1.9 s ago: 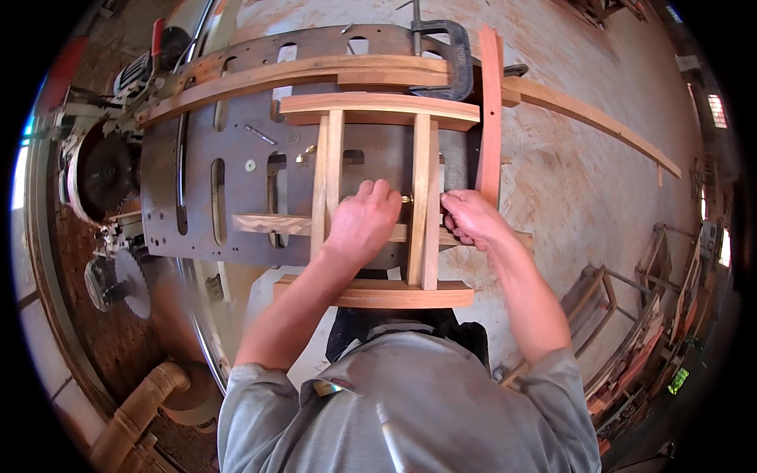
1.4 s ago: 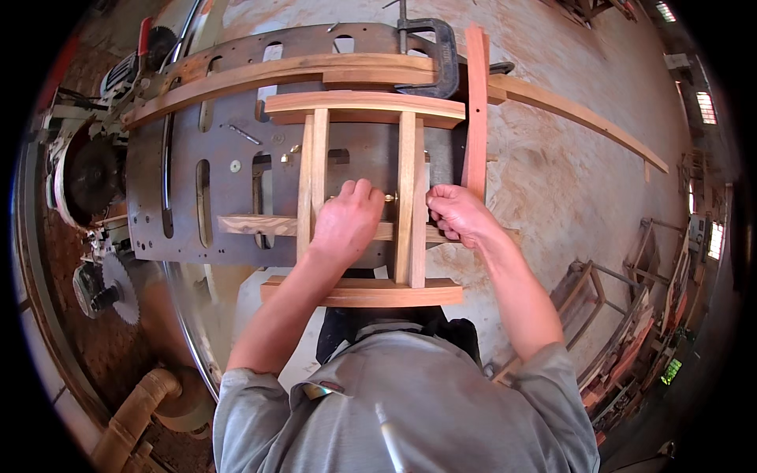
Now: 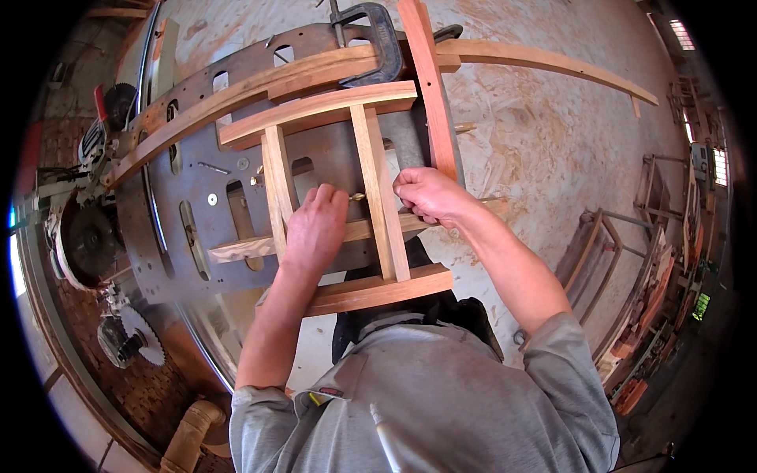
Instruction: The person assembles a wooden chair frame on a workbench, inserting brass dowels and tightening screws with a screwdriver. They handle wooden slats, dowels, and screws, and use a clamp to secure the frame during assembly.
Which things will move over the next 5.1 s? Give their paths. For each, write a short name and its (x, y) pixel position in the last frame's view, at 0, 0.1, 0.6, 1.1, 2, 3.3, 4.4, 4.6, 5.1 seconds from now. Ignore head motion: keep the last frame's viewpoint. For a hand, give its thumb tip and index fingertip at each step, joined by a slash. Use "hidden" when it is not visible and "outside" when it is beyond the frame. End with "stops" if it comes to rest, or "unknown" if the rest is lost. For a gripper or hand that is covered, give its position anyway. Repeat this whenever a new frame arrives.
threaded steel rod: hidden hidden hidden hidden hidden (399, 187) (412, 183) (413, 183) (420, 181)
left hand: (334, 210)/(336, 207) (334, 210)/(337, 207) (340, 206)/(338, 203) (229, 180)/(228, 176) (214, 193)/(213, 187) (360, 195)/(363, 192) (366, 190)/(368, 187) (366, 189)/(371, 186) (358, 187)/(358, 184)
right hand: (397, 185)/(397, 197) (398, 186)/(398, 197) (400, 189)/(400, 199) (403, 186)/(408, 196) (405, 186)/(411, 195) (409, 185)/(409, 198) (424, 177)/(424, 191) (425, 177)/(424, 188) (437, 175)/(433, 190)

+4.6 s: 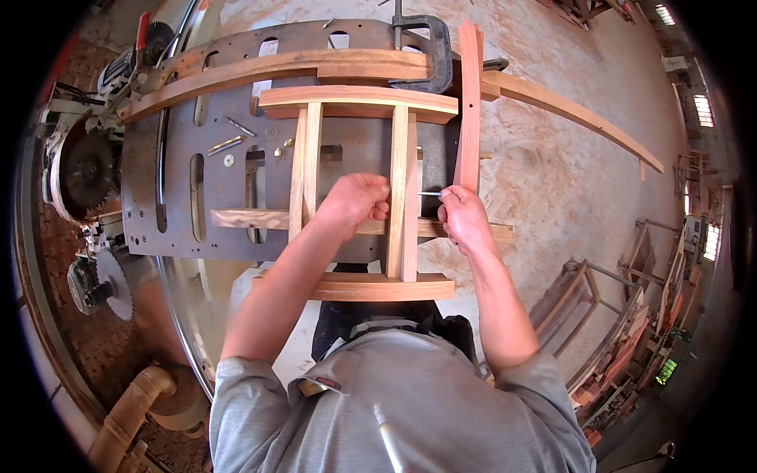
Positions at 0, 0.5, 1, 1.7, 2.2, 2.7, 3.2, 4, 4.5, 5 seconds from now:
threaded steel rod: (431, 194) (437, 193) (453, 191) (486, 200) (397, 224) (324, 224) (314, 225) (305, 212) (299, 213) (301, 220)
small brass bead fitting: hidden hidden hidden hidden hidden hidden hidden (275, 195) (280, 197) (293, 204)
brass washer: hidden hidden hidden hidden (367, 218) hidden hidden (322, 222) (320, 223) (317, 230)
left hand: (386, 188)/(390, 187) (378, 184)/(378, 182) (377, 182)/(378, 177) (362, 173)/(354, 179) (356, 208)/(359, 217) (296, 214)/(304, 215) (290, 210)/(292, 201) (260, 180)/(278, 183) (268, 188)/(278, 189) (275, 191)/(283, 193)
right hand: (443, 190)/(440, 201) (454, 192)/(447, 204) (477, 195)/(464, 204) (507, 208)/(501, 208) (430, 226)/(424, 225) (344, 239)/(349, 236) (328, 239)/(329, 234) (326, 231)/(327, 233) stops

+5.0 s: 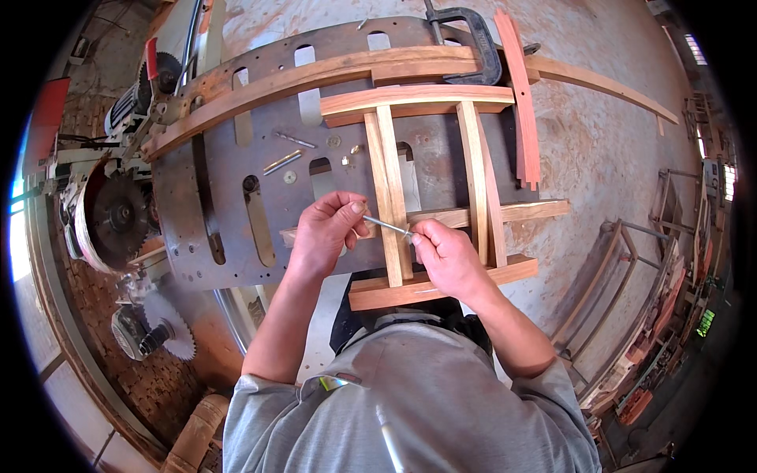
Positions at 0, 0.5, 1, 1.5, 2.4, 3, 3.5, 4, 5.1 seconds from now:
threaded steel rod: (389, 226) (393, 223) (395, 216) (401, 213) (394, 224) (400, 232) (402, 236) stops
long brass tube: (282, 160) (282, 160) (282, 160) (305, 178) (360, 221) (367, 235) hidden hidden hidden
small brass bead fitting: (373, 211) (386, 214) (398, 218) (403, 214) (398, 223) (402, 232) stops
brass washer: (407, 233) (409, 230) (413, 224) (416, 221) (415, 225) (419, 232) stops
left hand: (357, 201)/(364, 201) (366, 208)/(371, 208) (337, 177)/(338, 165) (288, 159)/(284, 156) (339, 228)/(349, 220) (359, 239)/(363, 233) (368, 248)/(373, 236) (373, 249)/(376, 239) (376, 249)/(380, 240)
right hand: (416, 235)/(417, 236) (417, 232)/(419, 236) (420, 229)/(415, 234) (426, 226)/(422, 232) (428, 231)/(431, 225) (431, 235)/(434, 229) (429, 230)/(430, 242) (428, 240)/(428, 232) (432, 232)/(430, 237)

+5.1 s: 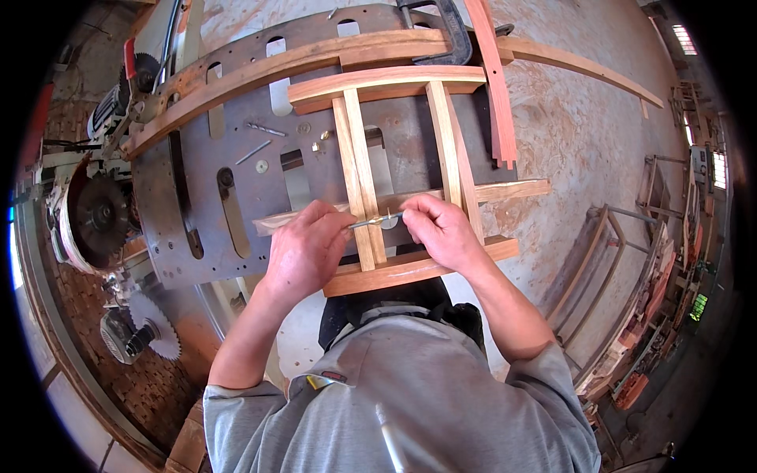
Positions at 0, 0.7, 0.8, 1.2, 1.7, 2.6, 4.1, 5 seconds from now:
threaded steel rod: (377, 220) (383, 222) (384, 222) (392, 231) (412, 236) (185, 184) (202, 176) (216, 178)
long brass tube: hidden hidden hidden hidden hidden (220, 226) (230, 209) (243, 209)
small brass bead fitting: (375, 220) (381, 223) (382, 224) (390, 231) (410, 238) (192, 193) (208, 183) (224, 186)
brass washer: (389, 219) (390, 221) (391, 222) (397, 229) (414, 235) (189, 189) (205, 180) (217, 179)
left hand: (346, 233)/(349, 224) (349, 236)/(353, 226) (350, 239)/(354, 227) (364, 249)/(365, 239) (388, 260)/(390, 248) (201, 206)/(204, 199) (215, 195)/(219, 184) (230, 196)/(231, 182)
right hand: (404, 214)/(403, 219) (411, 217)/(411, 225) (412, 213)/(411, 223) (414, 216)/(416, 223) (431, 218)/(434, 229) (317, 178)/(318, 193) (343, 141)/(350, 141) (334, 151)/(343, 155)

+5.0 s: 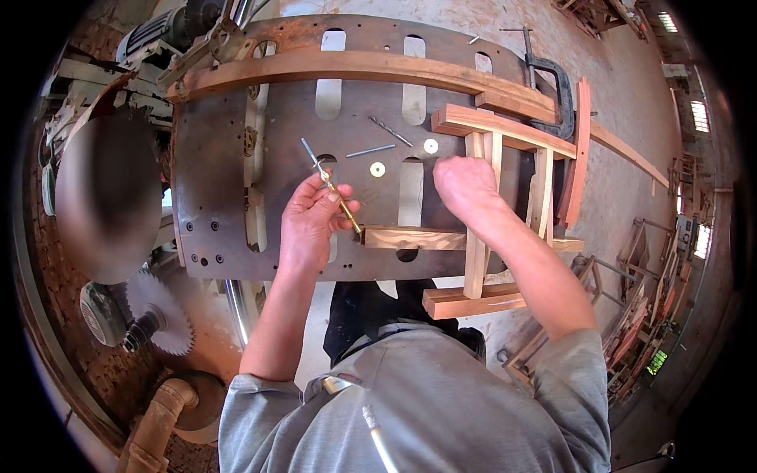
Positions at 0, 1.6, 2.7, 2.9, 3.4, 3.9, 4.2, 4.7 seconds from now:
threaded steel rod: (316, 163) (315, 164) (315, 162) (315, 163) (312, 181) (319, 180) (324, 180) (319, 185)
long brass tube: (345, 209) (363, 199) (368, 201) (367, 199) (363, 212) (370, 210) (377, 212) (376, 213)
small brass bead fitting: (325, 176) (330, 176) (338, 180) (331, 175) (327, 191) (336, 190) stops
small brass bead fitting: hidden (393, 219) (393, 218) (393, 216) (391, 229) (402, 226) (406, 227) (408, 231)
brass washer: (317, 164) (316, 166) (315, 162) (315, 164) (311, 181) (318, 180) (325, 182) (321, 186)
left hand: (334, 191)/(331, 174) (343, 184)/(337, 172) (353, 189)/(343, 168) (355, 191)/(347, 170) (356, 210)/(349, 191) (365, 210)/(361, 193) (371, 209)/(367, 194) (373, 211)/(364, 196)
right hand: (449, 176)/(451, 181) (397, 224)/(386, 225) (398, 217)/(383, 223) (400, 217)/(383, 222) (393, 226)/(388, 244) (407, 221)/(398, 238) (413, 218)/(400, 235) (412, 226)/(400, 235)

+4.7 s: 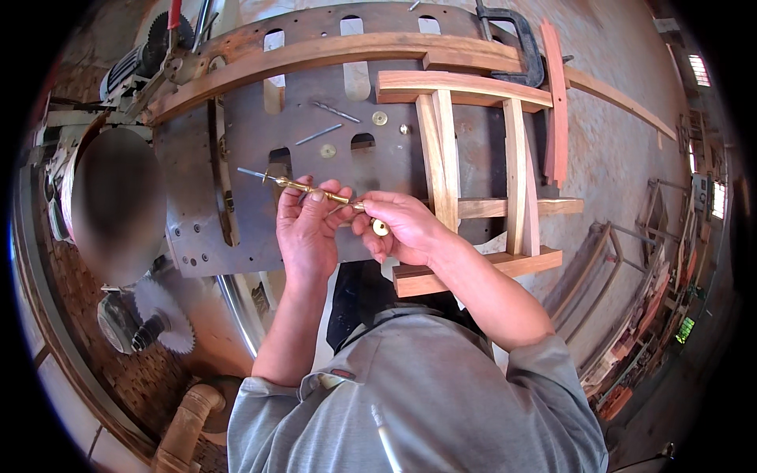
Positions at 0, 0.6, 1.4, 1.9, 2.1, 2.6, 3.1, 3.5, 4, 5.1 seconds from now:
threaded steel rod: (264, 176) (271, 183) (283, 204) (289, 214) (287, 217) (291, 213) (294, 213) (289, 214) (282, 218) (280, 216)
long brass tube: (324, 194) (329, 202) (340, 213) (348, 223) (347, 222) (352, 220) (357, 219) (355, 217) (346, 219) (343, 219)
small brass bead fitting: (283, 181) (289, 189) (301, 206) (308, 218) (305, 219) (310, 216) (314, 214) (313, 215) (304, 218) (305, 217)
small brass bead fitting: (358, 207) (363, 211) (374, 219) (383, 227) (387, 227) (392, 224) (393, 221) (391, 220) (382, 221) (376, 221)
brass washer: (265, 176) (272, 184) (283, 203) (289, 216) (287, 217) (292, 213) (295, 213) (295, 215) (289, 217) (297, 217)
brass washer: (380, 227) (385, 227) (399, 236) hidden hidden hidden (416, 236) (413, 235) (407, 236) hidden
left hand: (318, 192)/(310, 179) (324, 200)/(317, 186) (335, 213)/(328, 200) (345, 222)/(335, 210) (345, 222)/(334, 211) (350, 220)/(338, 208) (355, 218)/(341, 207) (354, 218)/(338, 206) (347, 219)/(331, 209) (344, 222)/(332, 206)
right hand: (365, 202)/(353, 213) (371, 208)/(362, 205) (383, 215)/(377, 214) (392, 222)/(385, 220) (396, 223)/(388, 221) (398, 228)/(386, 217) (402, 215)/(391, 212) (399, 214)/(392, 214) (389, 215)/(387, 216) (380, 218)/(378, 217)

